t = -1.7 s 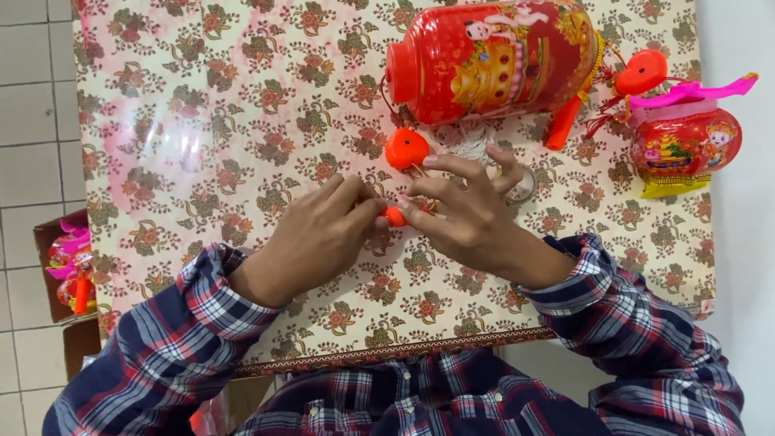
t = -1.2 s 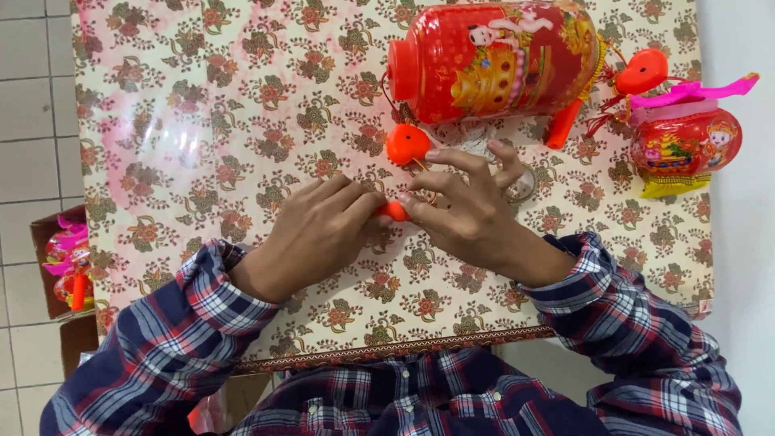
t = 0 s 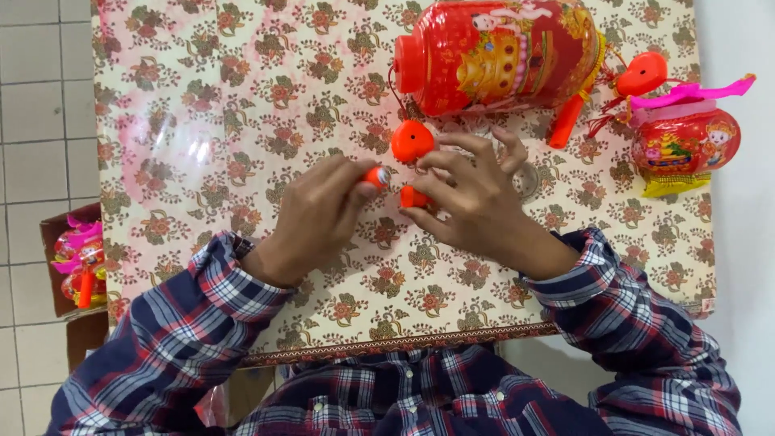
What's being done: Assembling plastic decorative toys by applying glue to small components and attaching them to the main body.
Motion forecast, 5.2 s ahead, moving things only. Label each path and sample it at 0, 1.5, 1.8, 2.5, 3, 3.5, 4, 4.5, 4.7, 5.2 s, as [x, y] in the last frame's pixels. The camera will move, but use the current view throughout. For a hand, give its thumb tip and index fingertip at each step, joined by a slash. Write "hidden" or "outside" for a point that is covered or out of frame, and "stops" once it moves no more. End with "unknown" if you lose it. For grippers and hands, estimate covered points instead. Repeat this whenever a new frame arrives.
orange handle tube of large lantern: [371, 180] hidden [428, 105] [415, 170] [411, 167] [421, 170] [420, 185] [399, 192] [402, 187] [404, 212]
orange conical handle cap: [413, 197] [421, 224] [421, 224] [421, 224] [421, 224] [421, 224] [421, 224] [431, 203] [441, 190] [429, 209]
blue and white battery: [381, 177] [501, 182] stops
right hand: [402, 204]/[418, 188] [489, 106]/[492, 125] [469, 129]/[469, 107] [448, 177]/[466, 155] [453, 167]/[447, 159] [478, 175]/[478, 167] [464, 169]/[487, 155] [421, 213]/[428, 197] [422, 204]/[433, 178] [422, 212]/[429, 212]

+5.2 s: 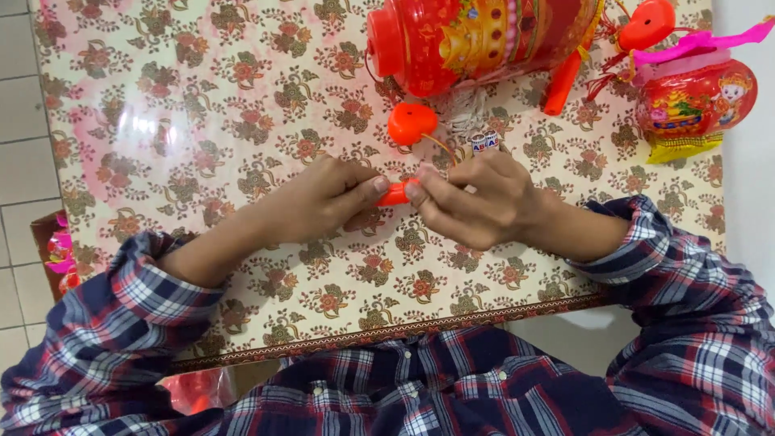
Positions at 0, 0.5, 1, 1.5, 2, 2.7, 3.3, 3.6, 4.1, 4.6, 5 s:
large red toy lantern: [487, 36] [487, 36] [487, 36] [487, 36] [487, 36] [487, 36] [487, 36] [491, 8] [343, 93] [314, 67] [350, 97]
orange handle tube of large lantern: [387, 194] [375, 176] [372, 171] [376, 168] [382, 169] [383, 171] [360, 134] [317, 85] [245, 66] [222, 50] [257, 66]
orange conical handle cap: [413, 189] [417, 175] [418, 172] [425, 168] [424, 170] [426, 170] [410, 126] [326, 45] [202, 35] [178, 10] [215, 20]
white stringy rag: [465, 111] [465, 111] [465, 111] [465, 111] [465, 111] [465, 111] [465, 111] [465, 111] [461, 103] [457, 96] [429, 96]
left hand: [386, 180]/[367, 220] [391, 202]/[379, 154] [390, 188]/[374, 158] [391, 182]/[376, 159] [395, 177]/[368, 160] [397, 180]/[375, 161] [357, 133]/[355, 123] [301, 96]/[322, 97] [301, 141]/[307, 77] [268, 86]/[275, 43] [313, 132]/[321, 65]
right hand: [406, 192]/[415, 192] [406, 187]/[417, 159] [402, 187]/[421, 162] [406, 180]/[423, 155] [407, 182]/[428, 158] [406, 185]/[427, 161] [480, 108]/[453, 77] [452, 62]/outside [413, 88]/[388, 73] [460, 123]/[424, 84] [417, 62]/[418, 20]

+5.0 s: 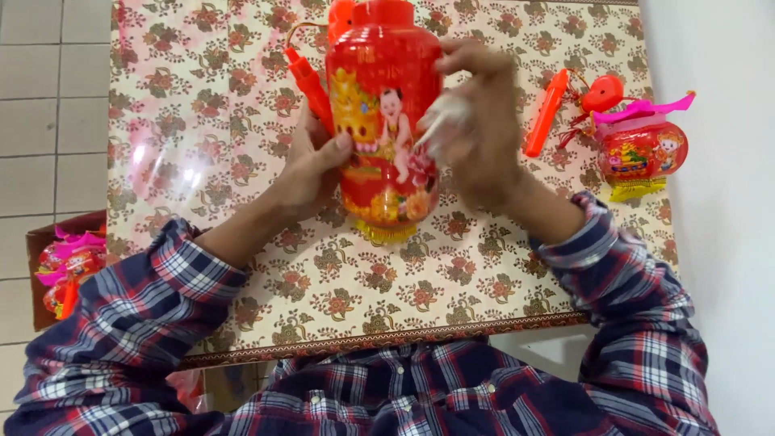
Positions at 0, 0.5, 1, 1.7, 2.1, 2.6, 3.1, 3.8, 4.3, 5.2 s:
large red toy lantern: [385, 121] [393, 145] [403, 130] [407, 139] [372, 94] [411, 118] [400, 106] [392, 107] [394, 113] [387, 133]
orange handle tube of large lantern: [315, 94] [328, 102] [341, 103] [353, 105] [310, 77] [347, 91] [340, 82] [331, 69] [339, 66] [358, 78]
orange conical handle cap: [294, 59] [313, 67] [334, 66] [350, 68] [298, 46] [340, 54] [334, 49] [328, 45] [338, 38] [362, 53]
white stringy rag: [446, 124] [420, 150] [475, 87] [468, 89] [388, 165] [441, 110] [440, 118] [433, 102] [425, 138] [417, 132]
left hand: [355, 144]/[358, 100] [364, 171]/[374, 106] [391, 181]/[375, 105] [377, 173]/[388, 104] [337, 123]/[341, 82] [368, 143]/[374, 97] [368, 145]/[365, 84] [363, 141]/[358, 75] [354, 121]/[366, 76] [361, 125]/[377, 101]
right hand: [440, 98]/[444, 69] [394, 155]/[370, 99] [464, 97]/[460, 42] [463, 90]/[496, 40] [376, 177]/[362, 160] [445, 92]/[460, 20] [416, 119]/[457, 16] [441, 76]/[427, 35] [407, 142]/[443, 44] [381, 113]/[385, 50]

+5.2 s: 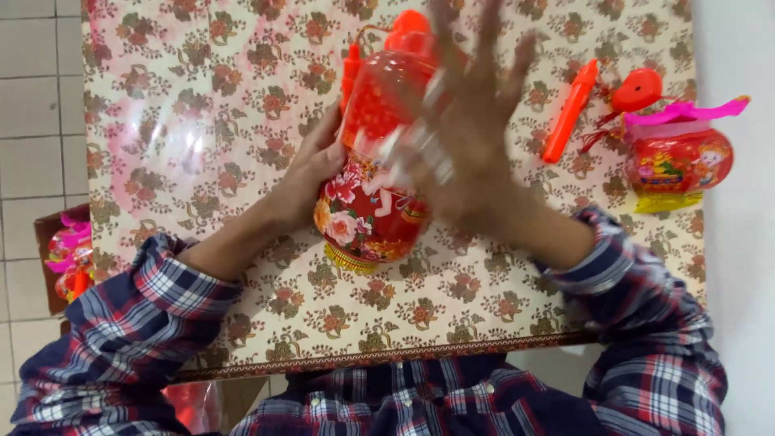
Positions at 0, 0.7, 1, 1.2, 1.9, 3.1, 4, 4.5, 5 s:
large red toy lantern: [381, 157] [382, 155] [400, 141] [405, 184] [391, 178] [411, 208] [424, 184] [387, 174] [397, 204]
orange handle tube of large lantern: [350, 85] [354, 84] [345, 85] [373, 101] hidden [395, 114] hidden hidden hidden
orange conical handle cap: [354, 55] [359, 57] [348, 53] [381, 80] hidden hidden [408, 87] hidden hidden
white stringy rag: [418, 151] [436, 109] [398, 217] [440, 186] [399, 225] [426, 133] hidden hidden [455, 178]
left hand: [349, 150]/[374, 105] [348, 150]/[373, 95] [355, 159]/[376, 94] [358, 179]/[403, 126] [327, 179]/[409, 146] [391, 213]/[406, 110] [368, 220]/[387, 90] [326, 186]/[410, 169] [360, 218]/[412, 144]
right hand: [377, 125]/[379, 56] [431, 102]/[417, 49] [344, 228]/[335, 248] [423, 246]/[496, 92] [403, 214]/[408, 196] [442, 131]/[407, 81] [356, 267]/[352, 282] [440, 142]/[331, 193] [471, 188]/[421, 137]

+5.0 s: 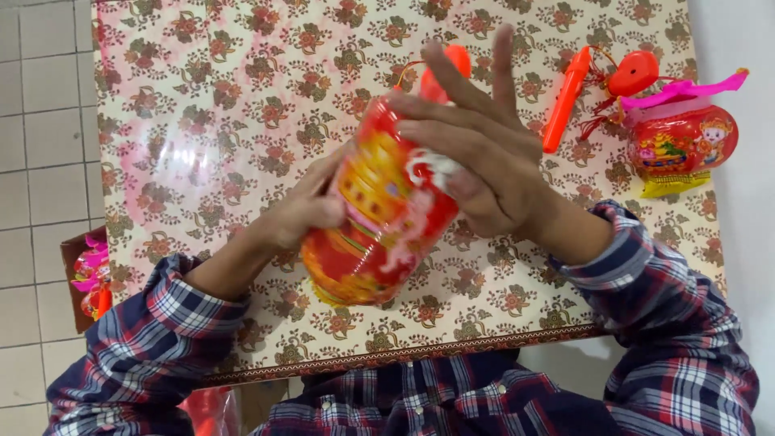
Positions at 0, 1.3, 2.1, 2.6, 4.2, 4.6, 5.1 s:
large red toy lantern: [385, 200] [372, 171] [348, 102] [343, 101] [160, 123] [215, 124] [216, 137]
orange handle tube of large lantern: hidden hidden hidden [267, 65] [47, 135] [177, 135] [181, 142]
white stringy rag: [436, 170] [437, 153] [376, 238] [425, 109] hidden hidden hidden
left hand: [346, 213]/[398, 143] [296, 173]/[378, 172] [281, 144]/[327, 110] [317, 160]/[254, 78] [67, 192]/[9, 181] [201, 168]/[147, 125] [228, 182]/[189, 141]
right hand: [451, 177]/[401, 132] [431, 169]/[490, 83] [397, 250]/[355, 227] [413, 101]/[412, 88] unknown

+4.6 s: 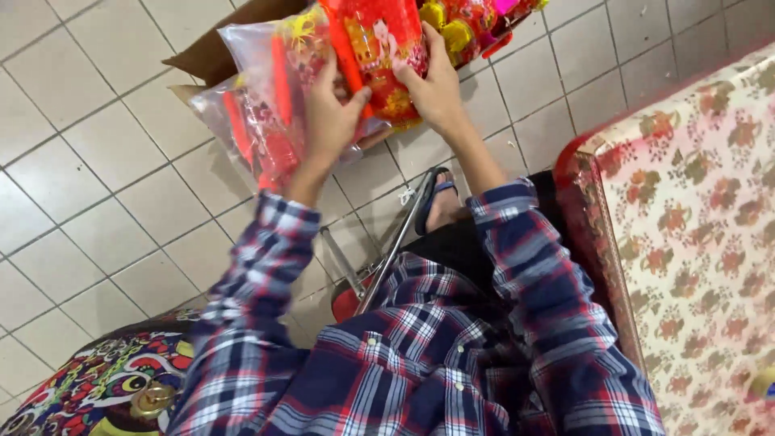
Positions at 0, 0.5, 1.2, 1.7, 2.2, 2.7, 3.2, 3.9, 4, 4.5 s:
large red toy lantern: [381, 51] [370, 71] [240, 251] stops
orange handle tube of large lantern: [346, 58] [339, 71] hidden hidden hidden hidden [236, 274] stops
small red lantern with pink roof: outside outside outside outside outside outside outside [645, 2] stops
orange handle stick of small lantern: outside outside outside outside [724, 100] [608, 212] [431, 113] [451, 110] [463, 114] [474, 117]
left hand: [366, 87]/[335, 37] [376, 113]/[356, 64] [448, 110]/[416, 106] [557, 109]/[596, 85] [700, 150]/[752, 83] [595, 156]/[612, 75] [458, 126]/[466, 122] [471, 126]/[448, 114] [479, 119]/[467, 104] [486, 130]/[476, 109]
right hand: [394, 62]/[419, 23] [387, 94]/[408, 59] [471, 94]/[469, 96] unknown

